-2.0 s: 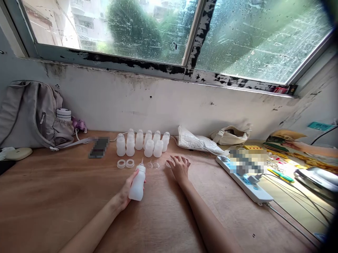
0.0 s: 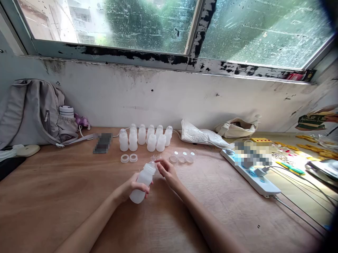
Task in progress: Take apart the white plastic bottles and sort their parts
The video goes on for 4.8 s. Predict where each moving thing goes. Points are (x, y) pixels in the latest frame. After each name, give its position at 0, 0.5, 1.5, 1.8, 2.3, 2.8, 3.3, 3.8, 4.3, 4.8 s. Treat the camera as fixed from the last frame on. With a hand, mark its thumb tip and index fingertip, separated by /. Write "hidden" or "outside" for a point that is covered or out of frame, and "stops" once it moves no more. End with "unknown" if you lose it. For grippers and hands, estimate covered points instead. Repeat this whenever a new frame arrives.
white plastic baby bottle: (142, 186) (142, 189) (140, 165) (137, 163) (142, 142) stops
white screw ring: (150, 169) (153, 174) stops
clear silicone nipple: (153, 163) (157, 169) (154, 172) (153, 173) (153, 173) (153, 173) (153, 173) (155, 173) (154, 173) (157, 175)
left hand: (147, 191)/(152, 184) (151, 185)/(152, 185) (143, 170)/(139, 158) (141, 168)/(137, 154) (134, 165)/(134, 157) (133, 165)/(133, 157) (137, 170)/(139, 162) (154, 179)/(155, 170) stops
right hand: (157, 165)/(155, 164) (158, 164)/(160, 168) (149, 165)/(149, 158) (144, 159)/(143, 157) (146, 139)/(143, 140) (145, 138)/(143, 139) (146, 161)/(151, 159) (153, 172)/(153, 172) (155, 171)/(153, 172) (156, 171)/(153, 170)

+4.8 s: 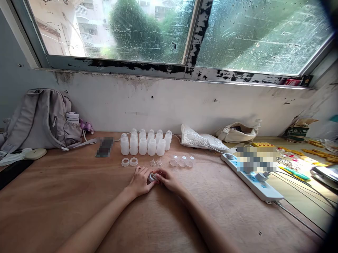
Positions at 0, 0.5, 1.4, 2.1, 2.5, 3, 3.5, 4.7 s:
white plastic baby bottle: (134, 145) (134, 145) (134, 145) (134, 145) (134, 145) (144, 169) (151, 173) (153, 185)
white screw ring: (151, 178) (143, 162) stops
clear silicone nipple: (156, 178) (167, 164) (164, 162) stops
white screw ring: (134, 139) (134, 139) (134, 139) (134, 139) (134, 139) (144, 164) (154, 167) (163, 177)
clear silicone nipple: hidden hidden hidden hidden hidden hidden (157, 162) (167, 173)
clear bottle cap: (134, 136) (134, 136) (134, 136) (134, 136) (134, 136) (143, 161) (157, 163) (169, 172)
left hand: (155, 181)/(155, 174) (145, 164)/(145, 156) (144, 163)/(144, 158) (135, 150)/(134, 143) (137, 143)/(134, 137) (147, 166)/(144, 155) (153, 180)/(151, 164) (158, 191)/(154, 190)
right hand: (156, 174)/(153, 173) (168, 164)/(166, 160) (165, 163)/(163, 160) (164, 163)/(164, 160) (166, 162)/(165, 159) (168, 161)/(167, 158) (164, 166)/(161, 161) (169, 166)/(169, 176)

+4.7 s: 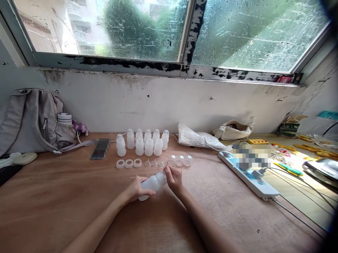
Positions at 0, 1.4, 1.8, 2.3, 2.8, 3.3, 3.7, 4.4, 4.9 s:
white plastic baby bottle: (151, 187) (151, 196) (150, 199) (146, 197) (140, 189) (139, 190) (139, 190) (139, 189) (138, 186)
white screw ring: (161, 178) (159, 179) (161, 181) (159, 180) (151, 175) (152, 176) (152, 177) (152, 176) (151, 174)
clear silicone nipple: (165, 174) (163, 175) (164, 177) (163, 175) (155, 170) stops
clear bottle cap: (166, 174) (174, 167) stops
left hand: (155, 193)/(152, 192) (159, 196)/(156, 191) (158, 200)/(158, 198) (147, 186)/(156, 201) (142, 185)/(150, 191) (144, 186)/(149, 192) (144, 186)/(149, 192) (144, 184)/(149, 191) (138, 172)/(148, 189)
right hand: (167, 167)/(167, 177) (153, 172)/(157, 179) (156, 174)/(162, 183) (157, 177)/(155, 175) (157, 170)/(154, 171) (157, 169)/(158, 173) (158, 168)/(159, 172) (158, 168)/(159, 171) (159, 168)/(158, 168)

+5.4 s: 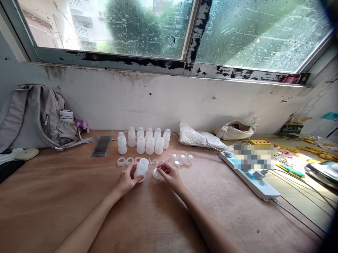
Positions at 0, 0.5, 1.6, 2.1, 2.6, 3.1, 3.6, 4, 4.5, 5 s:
white plastic baby bottle: (141, 170) (141, 170) (132, 146) stops
white screw ring: (157, 174) (157, 175) (158, 175) (158, 176) (157, 175) (157, 175) (145, 184) (146, 182) (142, 182) (120, 171)
clear silicone nipple: (159, 170) (158, 171) (159, 172) (159, 172) (159, 171) (159, 172) (148, 183) (148, 181) (152, 180) (151, 168)
left hand: (143, 176)/(140, 166) (144, 177)/(139, 170) (135, 152)/(128, 147) (136, 155)/(134, 157) (136, 154)/(136, 156) (145, 183)/(147, 179) (148, 188)/(150, 177) (147, 188)/(149, 176) (144, 187)/(144, 176) (122, 174)/(121, 167)
right hand: (158, 169)/(157, 168) (157, 170)/(157, 171) (158, 171)/(157, 171) (158, 170)/(157, 171) (158, 172)/(157, 171) (158, 174)/(158, 173) (152, 183)/(148, 181) (152, 182)/(147, 179) (155, 179)/(151, 177) (151, 171)/(150, 167)

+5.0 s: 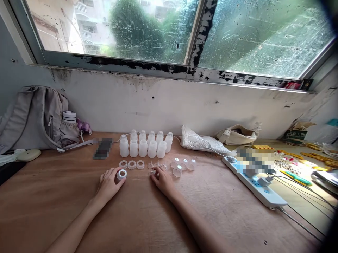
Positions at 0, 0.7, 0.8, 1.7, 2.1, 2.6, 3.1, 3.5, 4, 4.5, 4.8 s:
white plastic baby bottle: (124, 148) (124, 148) (124, 148) (124, 147) (122, 148) (143, 193) (147, 197) (147, 202) (139, 199) (138, 197) (139, 196)
clear bottle cap: (124, 138) (124, 138) (124, 138) (124, 138) (124, 137) (160, 184) (164, 186) (168, 184) (184, 170) (191, 164) (187, 170)
white screw ring with nipple: (124, 141) (124, 141) (124, 141) (124, 141) (124, 140) (154, 187) (159, 190) (161, 189) (152, 185) (151, 180) (151, 180)
left hand: (124, 178)/(123, 170) (122, 177)/(121, 170) (122, 177)/(121, 169) (128, 149)/(123, 145) (127, 153)/(121, 145) (145, 199)/(146, 182) (152, 205)/(153, 189) (152, 198)/(153, 204) (143, 188)/(149, 197) (141, 185)/(149, 192) (142, 184)/(148, 192)
right hand: (153, 175)/(152, 171) (154, 174)/(152, 171) (154, 174)/(152, 171) (157, 176)/(154, 173) (158, 174)/(156, 171) (157, 177)/(155, 182) (161, 179)/(169, 189) (166, 178)/(171, 188) (186, 164)/(182, 169) (192, 163)/(190, 159) (188, 171)/(187, 165)

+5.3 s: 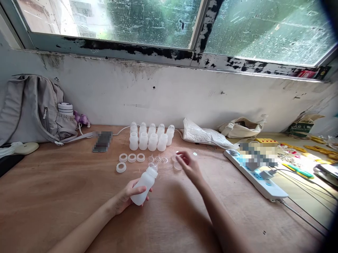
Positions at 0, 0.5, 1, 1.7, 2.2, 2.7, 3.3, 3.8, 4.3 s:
white plastic baby bottle: (143, 188) (146, 201) (146, 210) (132, 184) (136, 190) (133, 186) (136, 187) (121, 143) (123, 141)
white screw ring with nipple: (152, 171) (160, 183) (163, 190) (146, 170) (151, 178) (147, 171) (158, 167) (159, 166) (157, 168)
left hand: (147, 187)/(150, 185) (152, 201)/(156, 198) (147, 205)/(161, 210) (133, 180)/(143, 183) (140, 189)/(145, 191) (137, 183)/(144, 185) (139, 186)/(144, 187) (125, 148)/(122, 143) (127, 146)/(123, 139)
right hand: (176, 158)/(176, 157) (153, 179)/(158, 184) (156, 188)/(161, 194) (158, 171)/(157, 173) (155, 172)/(159, 180) (151, 176)/(154, 176) (158, 169)/(158, 167) (159, 171)/(160, 161) (157, 174)/(157, 165)

